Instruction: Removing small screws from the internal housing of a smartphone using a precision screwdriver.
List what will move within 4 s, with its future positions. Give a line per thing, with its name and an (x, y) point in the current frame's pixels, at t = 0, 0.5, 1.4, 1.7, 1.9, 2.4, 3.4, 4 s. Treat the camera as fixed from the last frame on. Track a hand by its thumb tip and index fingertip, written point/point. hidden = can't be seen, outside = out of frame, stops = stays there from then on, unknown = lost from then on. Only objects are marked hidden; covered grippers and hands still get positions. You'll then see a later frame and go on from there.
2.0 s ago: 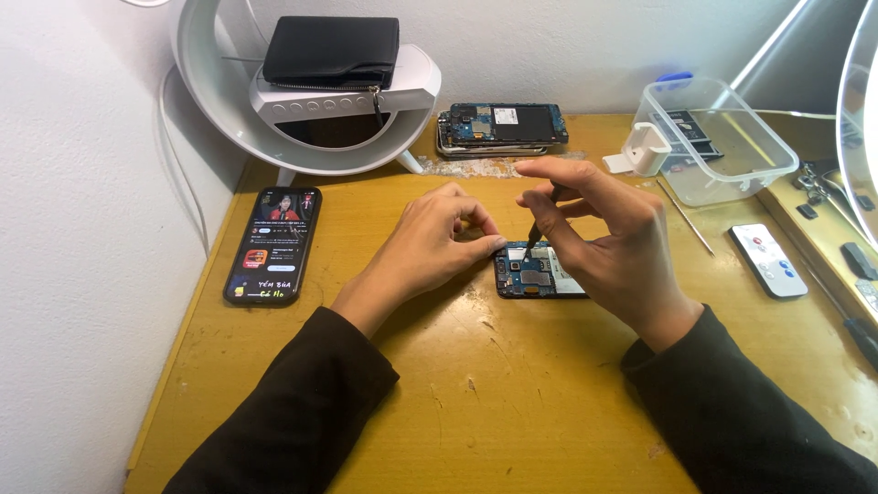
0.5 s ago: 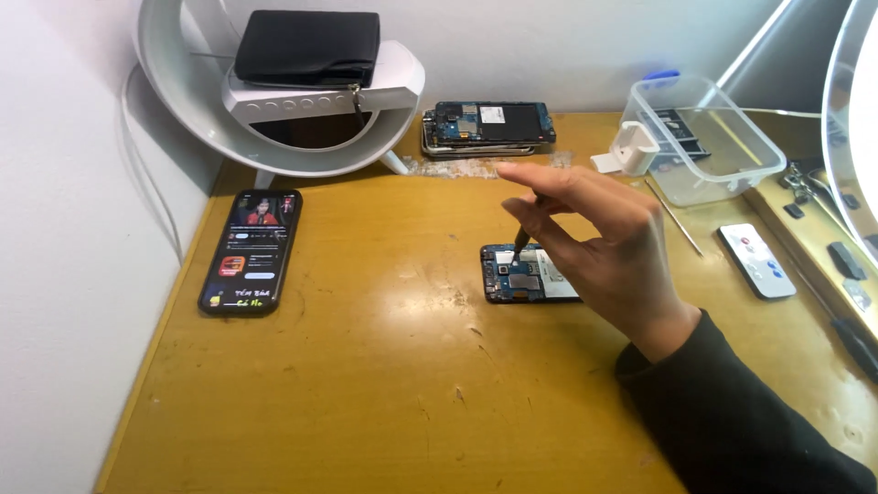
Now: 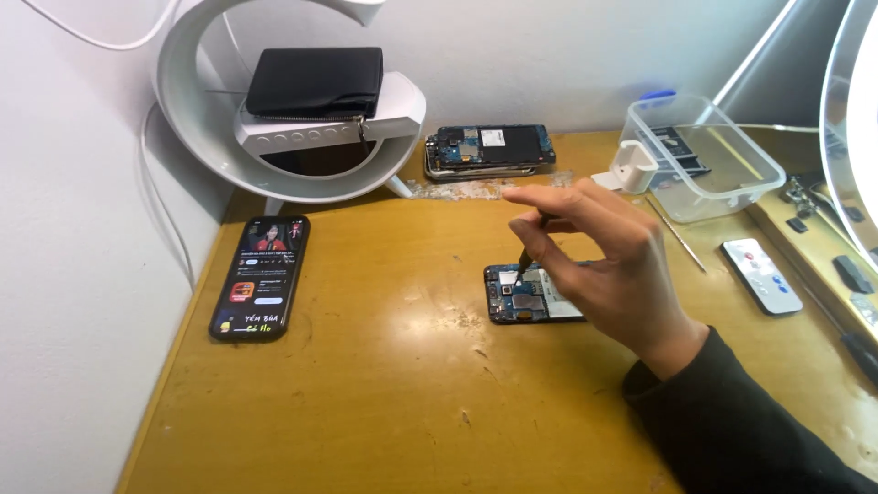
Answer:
black precision screwdriver: (531, 248) (529, 247) (584, 199) (576, 206) (576, 205) (576, 205) (546, 227) (544, 229)
right hand: (515, 223)/(505, 194) (514, 231)/(500, 202) (558, 197)/(604, 137) (552, 201)/(589, 147) (552, 201)/(588, 148) (552, 200)/(588, 149) (517, 231)/(563, 169) (515, 233)/(558, 173)

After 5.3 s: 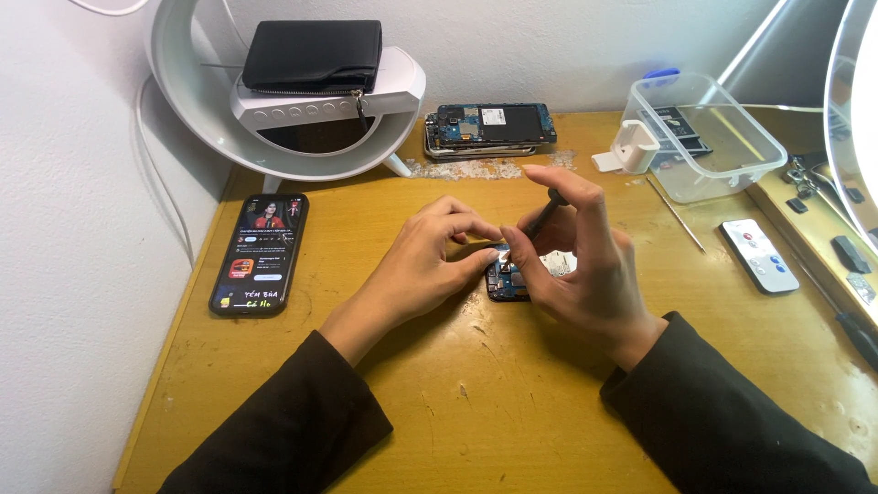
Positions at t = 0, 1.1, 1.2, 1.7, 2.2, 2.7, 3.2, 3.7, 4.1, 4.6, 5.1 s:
black precision screwdriver: (532, 226) (519, 238) stops
right hand: (510, 233)/(535, 176) (514, 225)/(513, 186) (514, 225)/(509, 184) (509, 228)/(507, 187) stops

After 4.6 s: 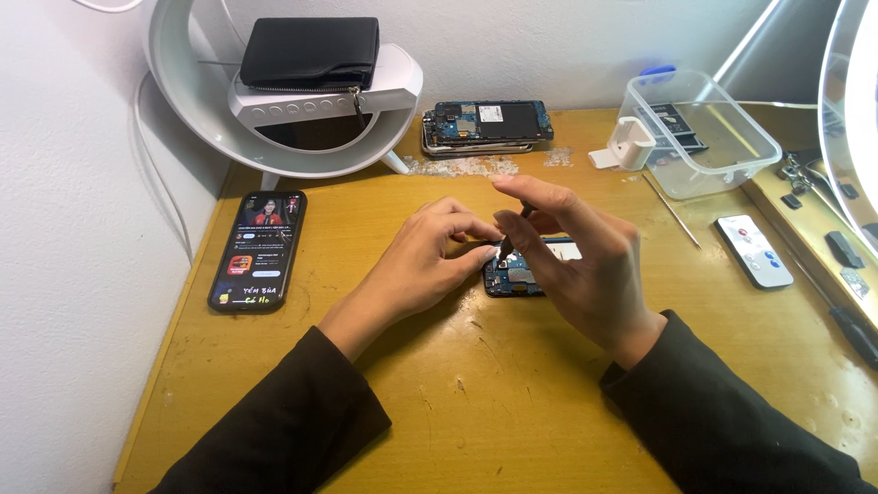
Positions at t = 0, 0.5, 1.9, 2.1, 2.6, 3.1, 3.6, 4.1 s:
black precision screwdriver: (514, 233) (513, 234) (511, 234) (514, 230) (511, 222) (611, 158) (592, 175) (587, 179)
right hand: (504, 219)/(503, 184) (501, 218)/(498, 180) (507, 212)/(501, 174) (509, 210)/(504, 168) (493, 227)/(494, 172) (572, 160)/(636, 84) (558, 180)/(605, 139) (554, 185)/(599, 154)

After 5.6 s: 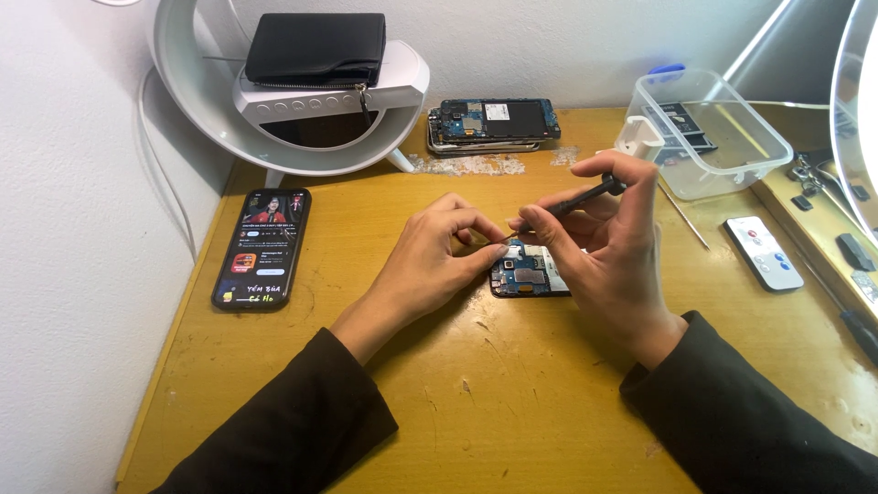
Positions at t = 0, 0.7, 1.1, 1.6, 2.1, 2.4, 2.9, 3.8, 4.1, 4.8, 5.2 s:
black precision screwdriver: (564, 207) (563, 209) (560, 209) (564, 209) (551, 231) (546, 234) (543, 239) (520, 253) stops
left hand: (504, 250)/(504, 244) (505, 250)/(504, 244) (505, 250)/(507, 243) (513, 254)/(513, 243) (498, 238)/(497, 228) (509, 250)/(500, 231) (510, 258)/(501, 236) (506, 253)/(500, 240) (504, 253)/(500, 240) (500, 253)/(512, 222) (496, 253)/(492, 242)
right hand: (524, 219)/(578, 182) (523, 221)/(576, 181) (522, 223)/(571, 179) (526, 220)/(577, 170) (516, 242)/(548, 191) (513, 247)/(544, 194) (510, 251)/(540, 196) (521, 234)/(509, 202) (518, 232)/(504, 199) (514, 229)/(491, 191) (512, 229)/(493, 194)

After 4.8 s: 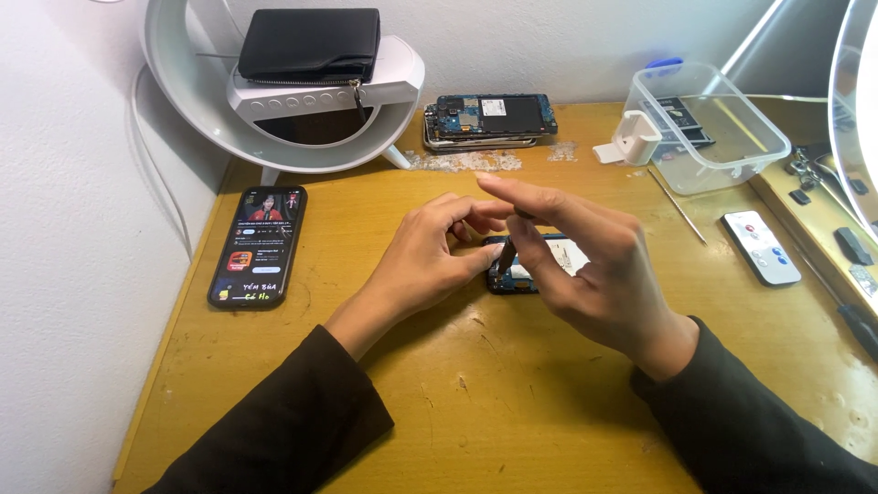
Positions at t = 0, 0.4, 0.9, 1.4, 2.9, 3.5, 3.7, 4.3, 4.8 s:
left hand: (497, 248)/(509, 217) (493, 249)/(489, 237) (499, 242)/(488, 238) (500, 240)/(495, 241) stops
right hand: (509, 224)/(486, 186) (507, 224)/(488, 189) (510, 226)/(490, 185) (493, 238)/(484, 197) (498, 237)/(486, 202) (508, 233)/(490, 203) (511, 233)/(486, 196) (497, 235)/(489, 203) (495, 252)/(515, 170)

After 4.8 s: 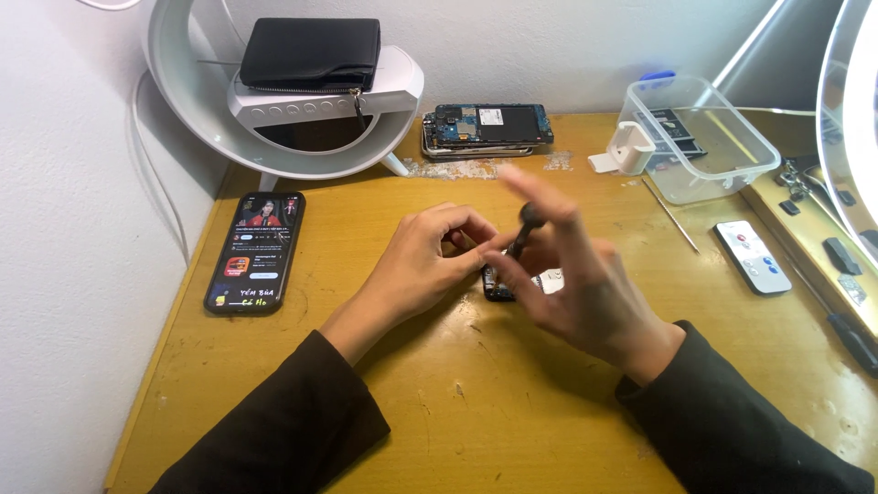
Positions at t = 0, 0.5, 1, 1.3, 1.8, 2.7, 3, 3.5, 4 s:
black precision screwdriver: (519, 243) (605, 178) (601, 179) (604, 181) (566, 215) (564, 218) (567, 219) (562, 220) (558, 223)
left hand: (506, 246)/(494, 251) (498, 252)/(500, 243) (499, 252)/(499, 245) (503, 252)/(500, 241) (514, 271)/(514, 258) stops
right hand: (494, 259)/(514, 180) (575, 177)/(617, 119) (574, 179)/(610, 127) (570, 181)/(613, 129) (532, 220)/(575, 164) (530, 220)/(570, 167) (532, 221)/(577, 166) (528, 223)/(569, 171) (525, 226)/(565, 174)

